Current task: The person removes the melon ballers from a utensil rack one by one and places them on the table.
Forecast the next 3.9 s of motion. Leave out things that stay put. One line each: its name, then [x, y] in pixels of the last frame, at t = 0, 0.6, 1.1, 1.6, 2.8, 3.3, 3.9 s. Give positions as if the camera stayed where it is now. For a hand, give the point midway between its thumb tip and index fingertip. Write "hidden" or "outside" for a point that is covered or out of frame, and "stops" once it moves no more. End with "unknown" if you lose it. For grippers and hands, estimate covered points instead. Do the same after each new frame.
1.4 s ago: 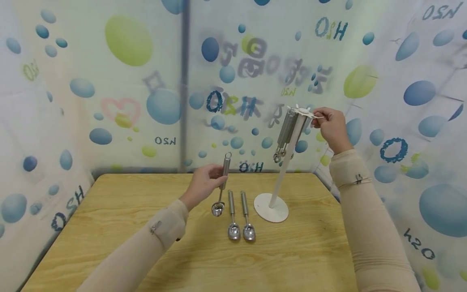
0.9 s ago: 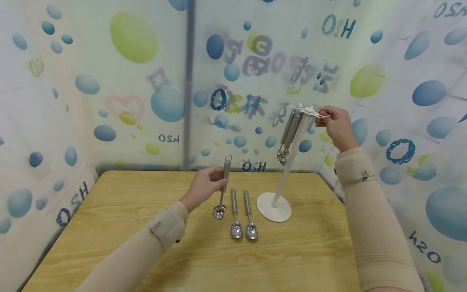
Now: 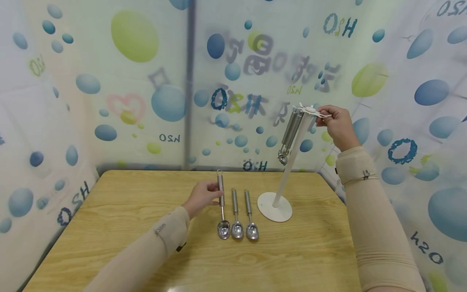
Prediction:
large steel ice cream scoop: [222, 205] [220, 210] [221, 212] [222, 215] [222, 216] [222, 216] [230, 228]
left hand: [220, 192] [215, 190] [217, 197] [217, 201] [216, 202] [216, 202] [220, 186]

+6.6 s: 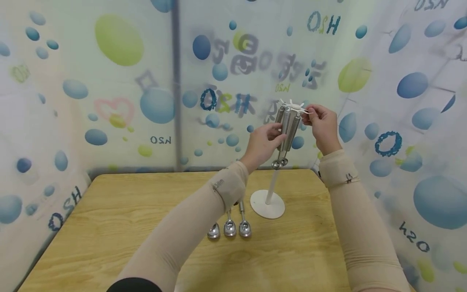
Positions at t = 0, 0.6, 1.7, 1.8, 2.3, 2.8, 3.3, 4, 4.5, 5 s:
steel melon baller: [282, 138] [274, 139] [237, 154] [234, 156] [218, 163] [205, 175] [197, 194] [194, 208] [192, 213] [190, 215]
left hand: [281, 131] [268, 135] [237, 149] [234, 150] [217, 159] [205, 169] [195, 182] [191, 197] [188, 203] [187, 205]

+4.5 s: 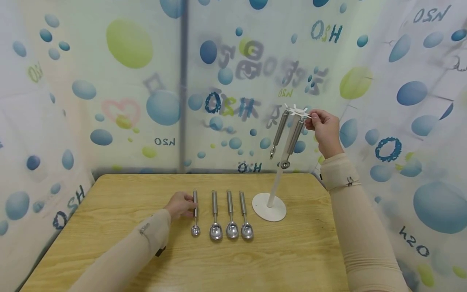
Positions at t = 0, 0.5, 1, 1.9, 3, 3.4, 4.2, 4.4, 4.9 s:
steel melon baller: [293, 143] [293, 143] [293, 143] [293, 143] [294, 140] [295, 143] [285, 148] [272, 150] [237, 155]
left hand: [192, 204] [190, 206] [190, 206] [236, 169] [290, 141] [296, 137] [287, 140] [274, 142] [238, 148]

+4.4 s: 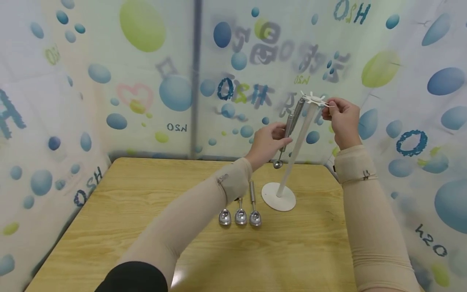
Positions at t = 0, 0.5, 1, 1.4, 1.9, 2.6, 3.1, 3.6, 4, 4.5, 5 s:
steel melon baller: [285, 140] [248, 144] [218, 153] [203, 160] [185, 168] [177, 187] [180, 192] [181, 196] [180, 195] [179, 185] [179, 185]
left hand: [287, 133] [250, 137] [220, 146] [205, 152] [189, 161] [181, 179] [183, 185] [184, 191] [182, 190] [182, 183] [222, 145]

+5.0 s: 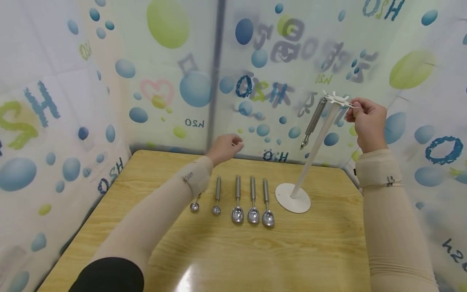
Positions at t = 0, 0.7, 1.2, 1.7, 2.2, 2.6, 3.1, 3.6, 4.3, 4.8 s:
steel melon baller: hidden hidden hidden hidden [316, 132] [316, 132] [313, 133] [313, 133] [299, 133] [291, 132]
left hand: [239, 143] [300, 122] [312, 122] [317, 123] [317, 127] [317, 125] [318, 129] [319, 128] [302, 125] [293, 125]

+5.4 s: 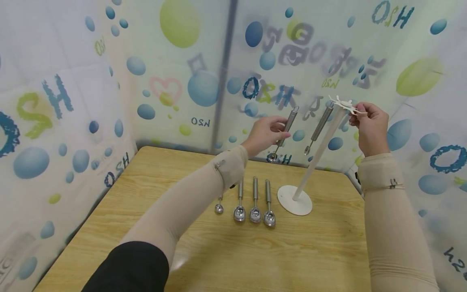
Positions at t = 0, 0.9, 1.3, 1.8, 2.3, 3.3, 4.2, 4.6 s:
steel melon baller: [284, 134] [261, 137] [245, 139] [225, 142] [206, 151] [188, 180] [188, 186] [187, 187]
left hand: [287, 128] [262, 130] [247, 131] [225, 134] [206, 142] [188, 174] [186, 180] [186, 178]

